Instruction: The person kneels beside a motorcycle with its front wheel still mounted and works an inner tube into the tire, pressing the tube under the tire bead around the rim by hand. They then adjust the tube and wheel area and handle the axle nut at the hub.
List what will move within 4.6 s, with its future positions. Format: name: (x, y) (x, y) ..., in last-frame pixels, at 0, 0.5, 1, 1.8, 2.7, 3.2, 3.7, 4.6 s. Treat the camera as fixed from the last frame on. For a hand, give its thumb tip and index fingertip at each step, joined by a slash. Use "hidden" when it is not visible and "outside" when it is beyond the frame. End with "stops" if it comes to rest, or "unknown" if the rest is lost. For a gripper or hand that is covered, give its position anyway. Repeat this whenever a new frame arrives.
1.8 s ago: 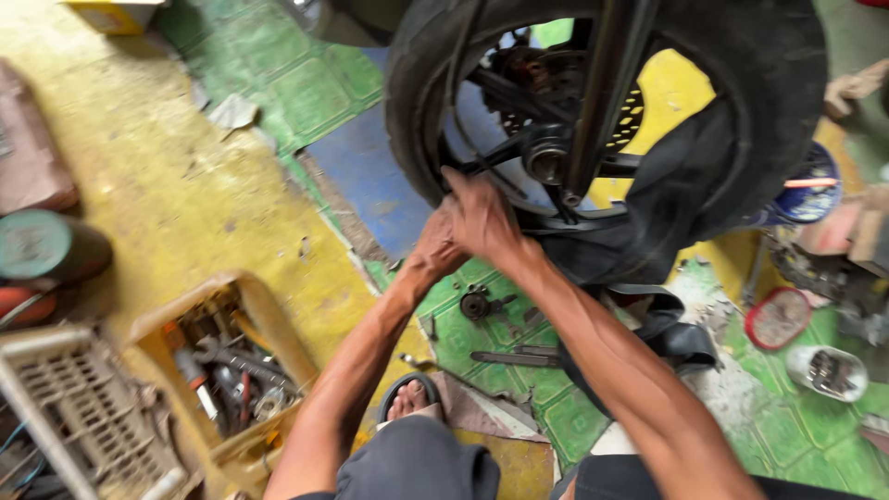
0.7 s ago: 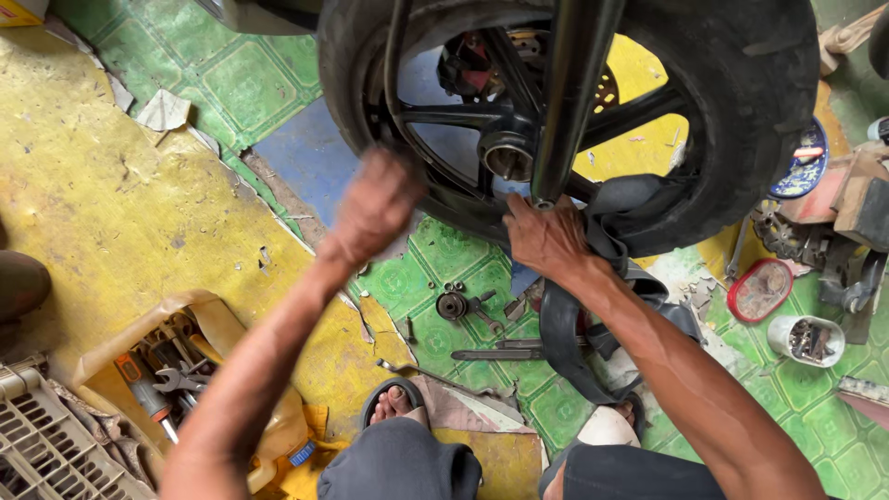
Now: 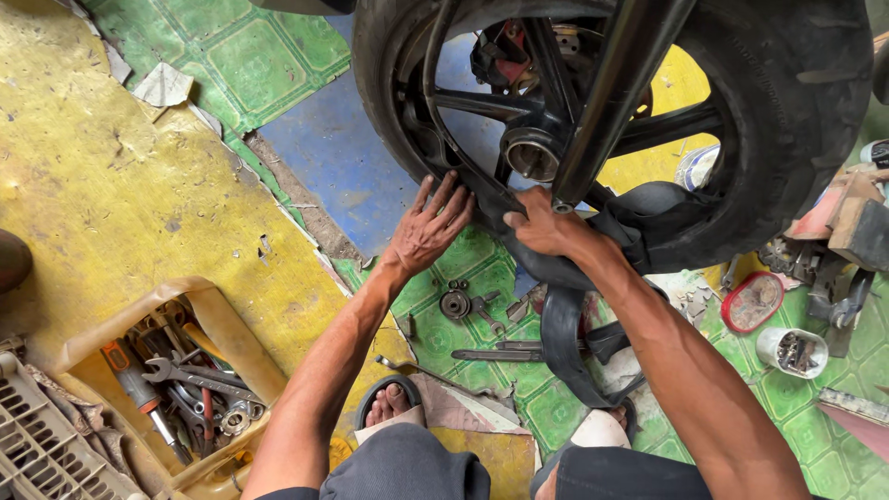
black rubber inner tube: (622, 225) (622, 228) (619, 229) (600, 224) (596, 228) (591, 226) (590, 229) (608, 218)
left hand: (450, 222)/(470, 196) (431, 197)/(454, 172) (436, 194)/(450, 180) (437, 215)/(444, 205) (439, 216)/(447, 203) (439, 215)/(451, 193) (438, 214)/(452, 188) (390, 176)/(395, 160)
right hand: (515, 209)/(533, 205) (510, 207)/(517, 191) (508, 206)/(518, 195) (489, 212)/(496, 208) (469, 212)/(473, 199) (469, 201)/(466, 182) (459, 206)/(457, 181) (506, 258)/(510, 227)

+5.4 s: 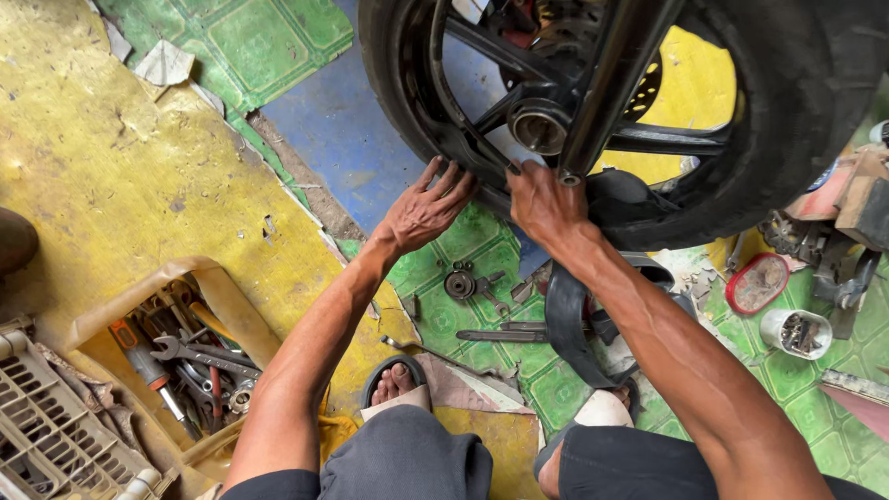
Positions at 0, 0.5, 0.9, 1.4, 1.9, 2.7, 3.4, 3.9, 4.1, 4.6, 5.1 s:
black rubber inner tube: (611, 194) (615, 198) (614, 197) (610, 189) (605, 190) (600, 192) (614, 185) (556, 195) (553, 195) (556, 194) (544, 191)
left hand: (450, 207)/(475, 182) (471, 216)/(488, 192) (476, 207)/(490, 188) (479, 209)/(494, 191) (473, 209)/(483, 192) (479, 208)/(484, 190) (477, 212)/(489, 183) (475, 211)/(490, 190) (475, 212)/(491, 193) (487, 220)/(498, 206) (477, 216)/(490, 203)
right hand: (515, 187)/(516, 167) (517, 189)/(519, 170) (510, 192)/(516, 172) (510, 196)/(522, 182) (514, 195)/(512, 189) (505, 199)/(502, 186) (510, 223)/(507, 182) (576, 238)/(572, 201) (585, 227)/(578, 213) (595, 219)/(579, 197) (561, 247)/(567, 216)

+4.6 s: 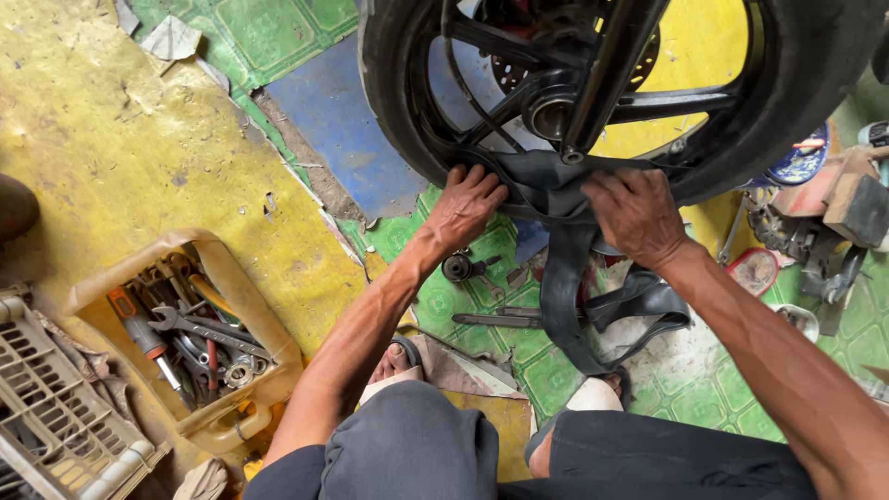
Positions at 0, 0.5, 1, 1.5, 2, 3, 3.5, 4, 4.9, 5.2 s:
black motorcycle wheel with tire: (597, 69) (592, 71) (592, 77) (590, 80) (582, 75) (587, 80) (587, 79) (581, 77) (576, 87) (576, 80)
black rubber inner tube: (556, 181) (544, 179) (550, 181) (537, 188) (531, 180) (533, 186) (538, 187) (542, 190) (534, 185) (536, 188)
left hand: (488, 206)/(500, 193) (479, 202)/(491, 190) (478, 205)/(492, 194) (463, 196)/(480, 183) (476, 214)/(482, 179) (506, 199)/(513, 157) (503, 187)/(521, 147) (495, 189)/(518, 181) (492, 221)/(506, 196) (507, 217)/(509, 204)
right hand: (593, 205)/(578, 182) (560, 233)/(566, 203) (584, 224)/(576, 195) (562, 228)/(570, 213) (543, 221)/(551, 208) (551, 210)/(561, 205) (563, 215)/(563, 195) (572, 217)/(576, 203) (554, 223)/(559, 202) (558, 224)/(564, 206)

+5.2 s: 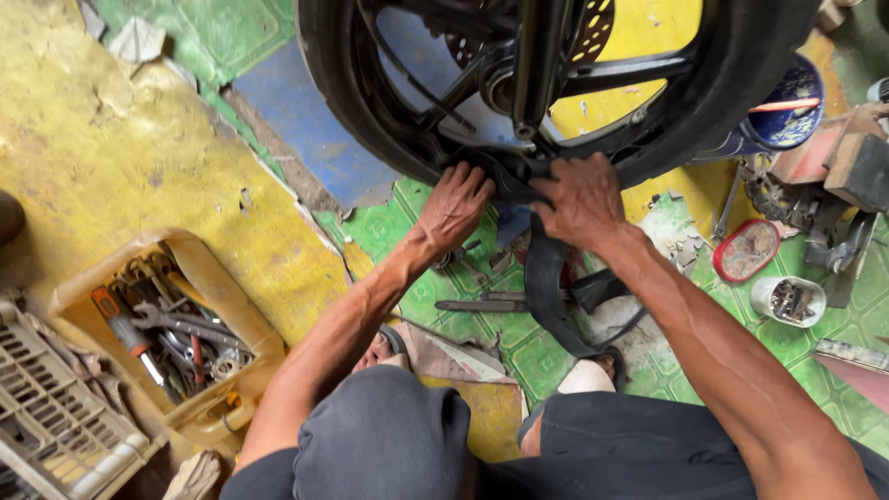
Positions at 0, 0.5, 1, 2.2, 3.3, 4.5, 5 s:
left hand: (485, 199)/(487, 186) (481, 198)/(486, 169) (453, 171)/(465, 156) (469, 161)/(465, 173) (473, 206)/(485, 188) (473, 201)/(486, 179) (473, 206)/(493, 181)
right hand: (535, 203)/(540, 184) (534, 205)/(540, 184) (545, 207)/(550, 186) (547, 208)/(544, 183) (531, 199)/(538, 179) (520, 204)/(517, 179) (521, 179)/(528, 151)

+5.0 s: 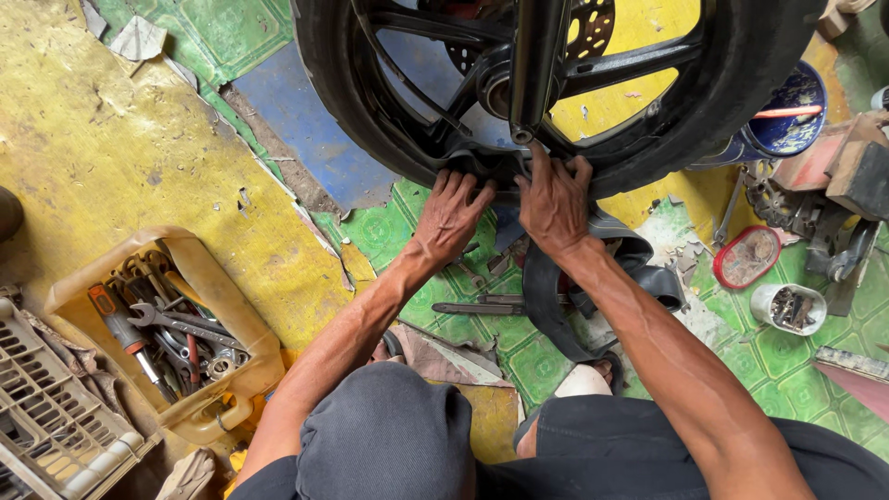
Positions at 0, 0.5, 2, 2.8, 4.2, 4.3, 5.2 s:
black motorcycle wheel with tire: (542, 56) (542, 53) (539, 46) (543, 31) (522, 32) (519, 35) (537, 34)
black rubber inner tube: (500, 164) (492, 162) (464, 151) (475, 139) (511, 162) (511, 162) (522, 162)
left hand: (473, 207)/(493, 182) (471, 204)/(491, 183) (437, 208)/(456, 181) (361, 29)/outside (437, 173)/(426, 137) (438, 170)/(435, 125) (482, 174)/(486, 157)
right hand: (521, 179)/(528, 152) (511, 187)/(513, 187) (469, 158)/(474, 145) (479, 197)/(488, 168) (600, 185)/(608, 189) (587, 195)/(595, 198) (554, 174)/(546, 138)

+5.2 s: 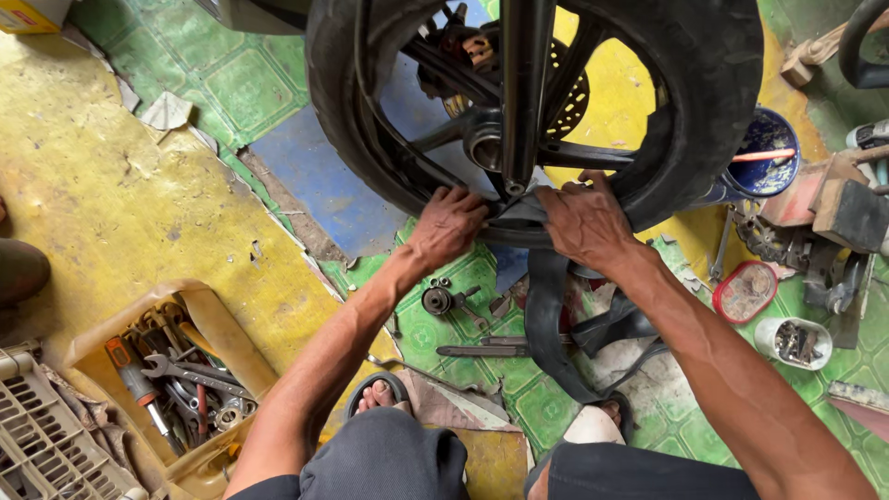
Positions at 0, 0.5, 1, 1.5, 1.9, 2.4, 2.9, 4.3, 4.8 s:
black motorcycle wheel with tire: (528, 100) (530, 108) (533, 105) (535, 107) (539, 108) (545, 108) (540, 109) (537, 105) (524, 109)
black rubber inner tube: (520, 214) (512, 216) (509, 209) (510, 210) (509, 223) (578, 200) (577, 201) (568, 201) (563, 202)
left hand: (483, 225)/(486, 208) (452, 216)/(466, 206) (445, 243)/(470, 214) (461, 237)/(467, 223) (459, 246)/(470, 230) (466, 243)/(476, 228) (477, 255)/(493, 230) (481, 253)/(488, 234) (446, 237)/(467, 214)
right hand: (551, 223)/(541, 191) (561, 233)/(543, 205) (534, 219)/(540, 199) (545, 228)/(538, 206) (530, 227)/(519, 214) (518, 250)/(499, 208) (500, 219)/(502, 215) (505, 276)/(501, 245) (521, 260)/(511, 239)

